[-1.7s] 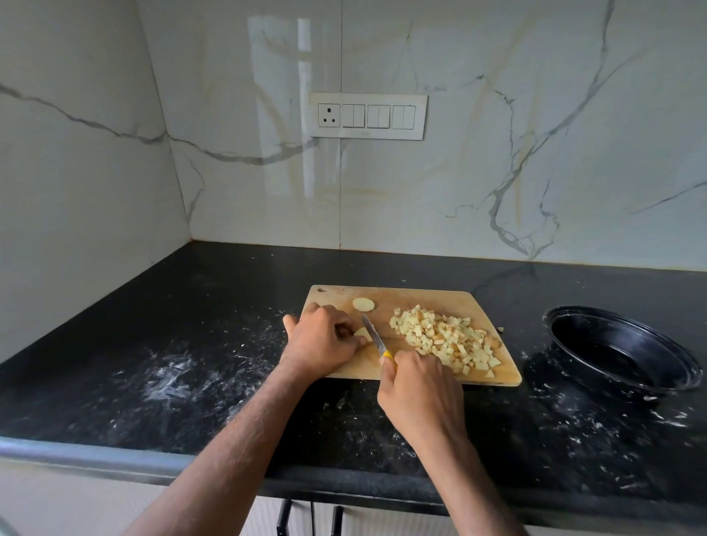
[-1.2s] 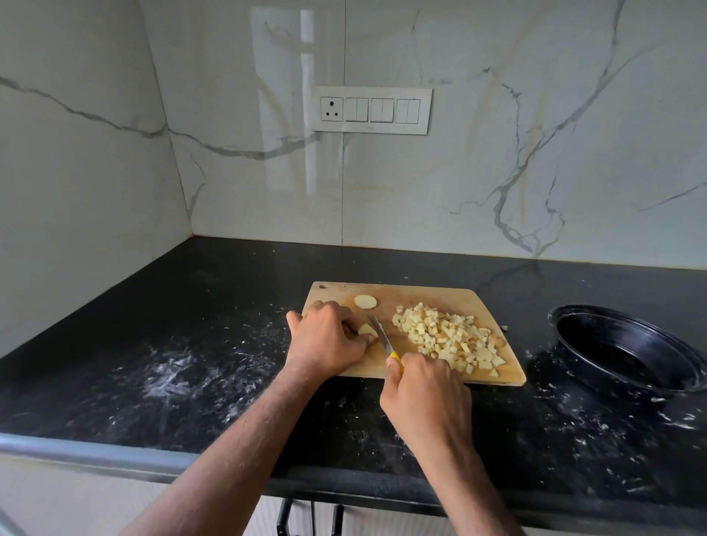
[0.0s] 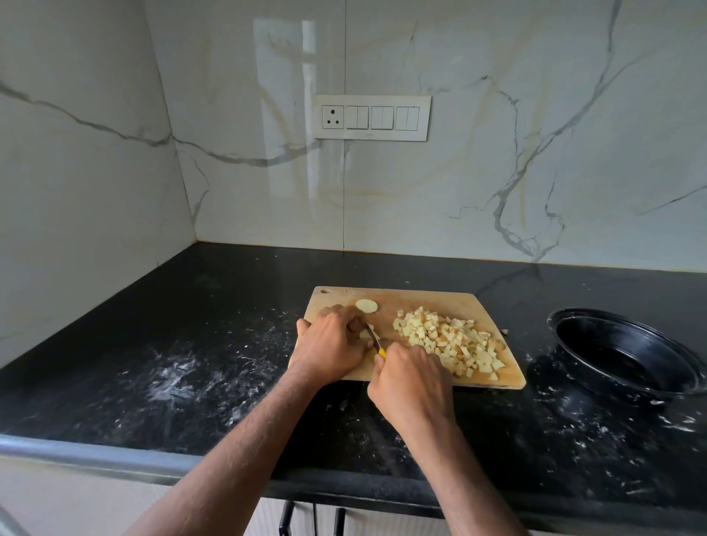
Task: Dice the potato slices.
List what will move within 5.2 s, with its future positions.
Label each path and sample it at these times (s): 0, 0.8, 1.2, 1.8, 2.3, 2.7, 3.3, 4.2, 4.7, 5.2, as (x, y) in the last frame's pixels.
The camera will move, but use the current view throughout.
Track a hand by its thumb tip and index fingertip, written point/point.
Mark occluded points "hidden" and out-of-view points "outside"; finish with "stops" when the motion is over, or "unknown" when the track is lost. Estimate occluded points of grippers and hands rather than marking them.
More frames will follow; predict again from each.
yellow-handled knife: (378, 346) (406, 368) (382, 350) (378, 350) (380, 358) (387, 356) (380, 356) (375, 360) (400, 339) (399, 345)
left hand: (368, 337)/(368, 321) (365, 339)/(377, 317) (361, 338)/(359, 333) (360, 332)/(360, 328) (362, 330)/(359, 328) (362, 334)/(358, 330) (359, 329)/(359, 327) (360, 326)/(359, 326) (386, 328)/(360, 335) (373, 333)/(371, 329)
right hand: (378, 346)/(386, 356) (412, 376)/(441, 413) (385, 356)/(402, 385) (380, 355)/(392, 375) (380, 363)/(391, 381) (387, 365)/(402, 394) (381, 361)/(396, 388) (374, 362)/(384, 380) (405, 350)/(415, 380) (402, 353)/(414, 380)

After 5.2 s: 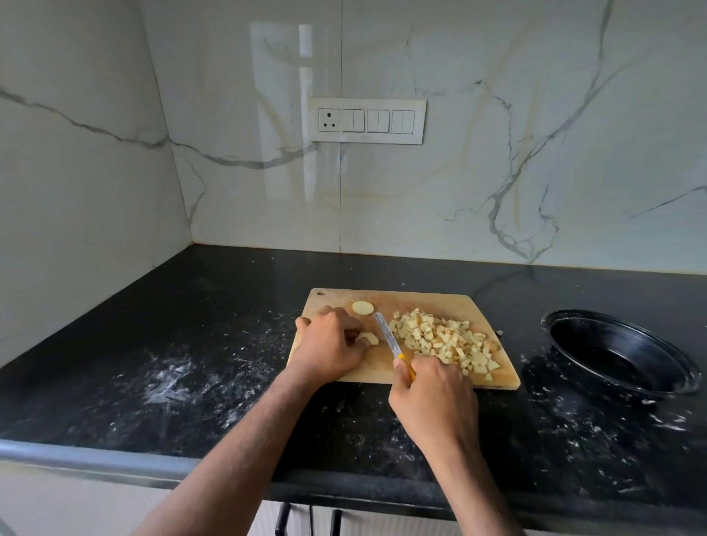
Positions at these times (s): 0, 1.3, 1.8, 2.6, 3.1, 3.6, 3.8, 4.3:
yellow-handled knife: (394, 347) (386, 354) (383, 346) (397, 359) (380, 349) (378, 349) (375, 347) (374, 346)
right hand: (398, 355)/(410, 382) (388, 357)/(396, 376) (384, 348)/(394, 368) (398, 361)/(406, 381) (384, 353)/(392, 371) (378, 356)/(387, 371) (377, 358)/(381, 368) (376, 351)/(383, 371)

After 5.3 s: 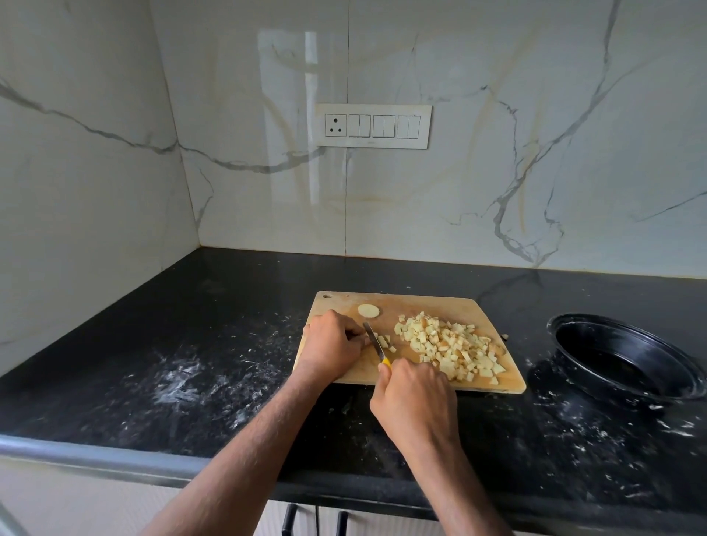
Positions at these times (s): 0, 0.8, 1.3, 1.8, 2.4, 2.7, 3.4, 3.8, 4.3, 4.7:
yellow-handled knife: (380, 351) (385, 357) (379, 351) (376, 355) (394, 360) (363, 353) (388, 356) (395, 361) (403, 348) (376, 346)
left hand: (367, 337)/(367, 335) (366, 335)/(366, 333) (356, 337)/(362, 332) (360, 337)/(363, 334) (364, 334)/(359, 335) (341, 321)/(347, 306) (358, 322)/(364, 308) (369, 347)/(396, 342) (353, 328)/(370, 318) (341, 322)/(347, 318)
right hand: (382, 354)/(390, 369) (384, 365)/(391, 382) (380, 353)/(389, 372) (373, 357)/(383, 371) (396, 365)/(409, 392) (364, 357)/(375, 377) (397, 353)/(405, 378) (391, 359)/(407, 372) (405, 371)/(423, 389) (383, 346)/(394, 363)

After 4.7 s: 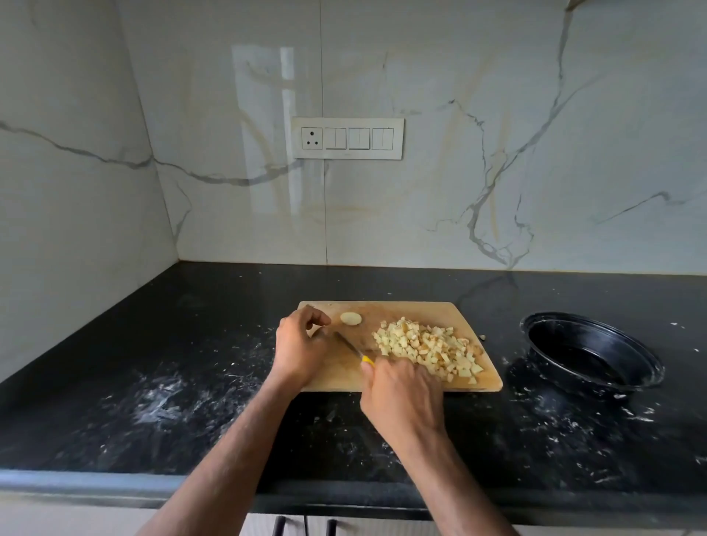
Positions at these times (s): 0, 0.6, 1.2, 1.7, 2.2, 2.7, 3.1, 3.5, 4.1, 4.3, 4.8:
yellow-handled knife: (358, 353) (373, 362) (387, 350) (391, 352) (372, 357) (364, 358) (358, 355) (354, 351) (366, 366) (379, 375) (363, 353)
round potato slice: (350, 318) (350, 318) (352, 318) (347, 330) (338, 351) stops
left hand: (323, 331)/(329, 326) (337, 339)/(363, 333) (346, 311)/(347, 298) (347, 335)/(355, 332) (347, 349)/(341, 340) (346, 349)/(342, 334) (347, 347)/(346, 340) (347, 351)/(349, 345) (343, 350)/(355, 334) (343, 351)/(355, 330) (344, 352)/(337, 324)
right hand: (364, 352)/(376, 369) (375, 374)/(395, 391) (387, 357)/(403, 380) (391, 357)/(405, 383) (377, 365)/(380, 357) (370, 375)/(366, 358) (367, 376)/(362, 346) (364, 369)/(358, 355) (377, 386)/(367, 359) (396, 391)/(393, 405) (368, 370)/(363, 351)

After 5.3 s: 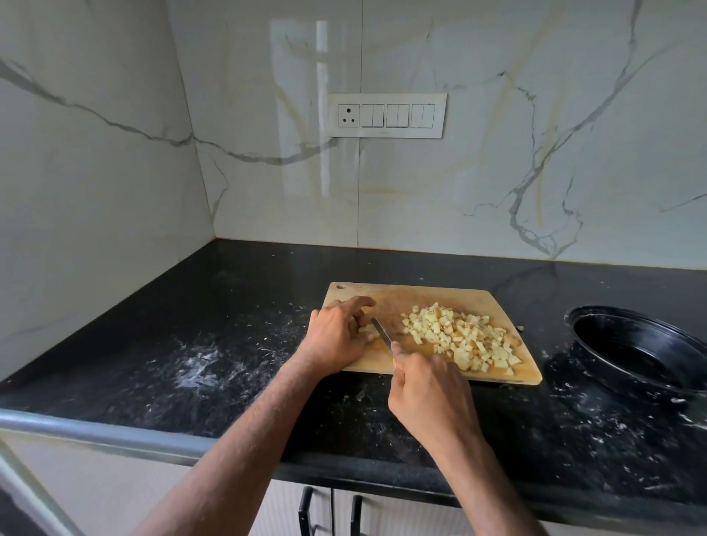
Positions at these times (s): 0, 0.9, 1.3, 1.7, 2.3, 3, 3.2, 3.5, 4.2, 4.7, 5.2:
yellow-handled knife: (387, 339) (397, 349) (398, 349) (386, 341) (383, 338) (390, 343) (385, 342) (385, 344) (394, 356) (387, 343) (382, 344)
left hand: (373, 334)/(376, 302) (369, 333)/(382, 308) (368, 337)/(360, 305) (374, 336)/(364, 301) (370, 334)/(383, 317) (373, 337)/(360, 306) (373, 337)/(359, 305) (374, 337)/(363, 306) (371, 337)/(367, 312) (363, 333)/(359, 309) (365, 333)/(360, 314)
right hand: (397, 355)/(392, 345) (406, 375)/(401, 346) (406, 372)/(399, 346) (395, 368)/(391, 342) (391, 364)/(385, 337) (396, 363)/(389, 341) (393, 364)/(387, 341) (395, 355)/(390, 357) (403, 376)/(396, 365) (393, 362)/(387, 343) (392, 357)/(396, 379)

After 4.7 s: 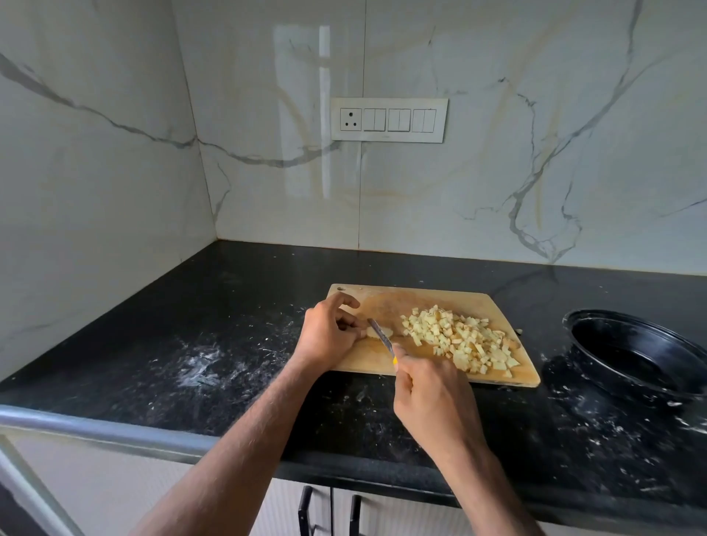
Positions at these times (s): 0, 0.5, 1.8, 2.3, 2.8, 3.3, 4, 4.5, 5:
yellow-handled knife: (387, 344) (382, 345) (422, 333) (426, 334) (422, 340) (415, 343) (413, 346) (408, 343) (399, 339)
left hand: (364, 335)/(360, 310) (365, 334)/(361, 315) (387, 333)/(401, 319) (386, 333)/(406, 328) (364, 334)/(387, 333) (351, 327)/(350, 332) (392, 329)/(374, 329) (388, 330)/(379, 320) (383, 328)/(375, 317)
right hand: (393, 362)/(387, 345) (392, 358)/(396, 380) (427, 353)/(424, 333) (430, 350)/(429, 329) (425, 351)/(423, 333) (422, 352)/(422, 332) (418, 358)/(414, 338) (413, 360)/(407, 350) (412, 367)/(404, 335)

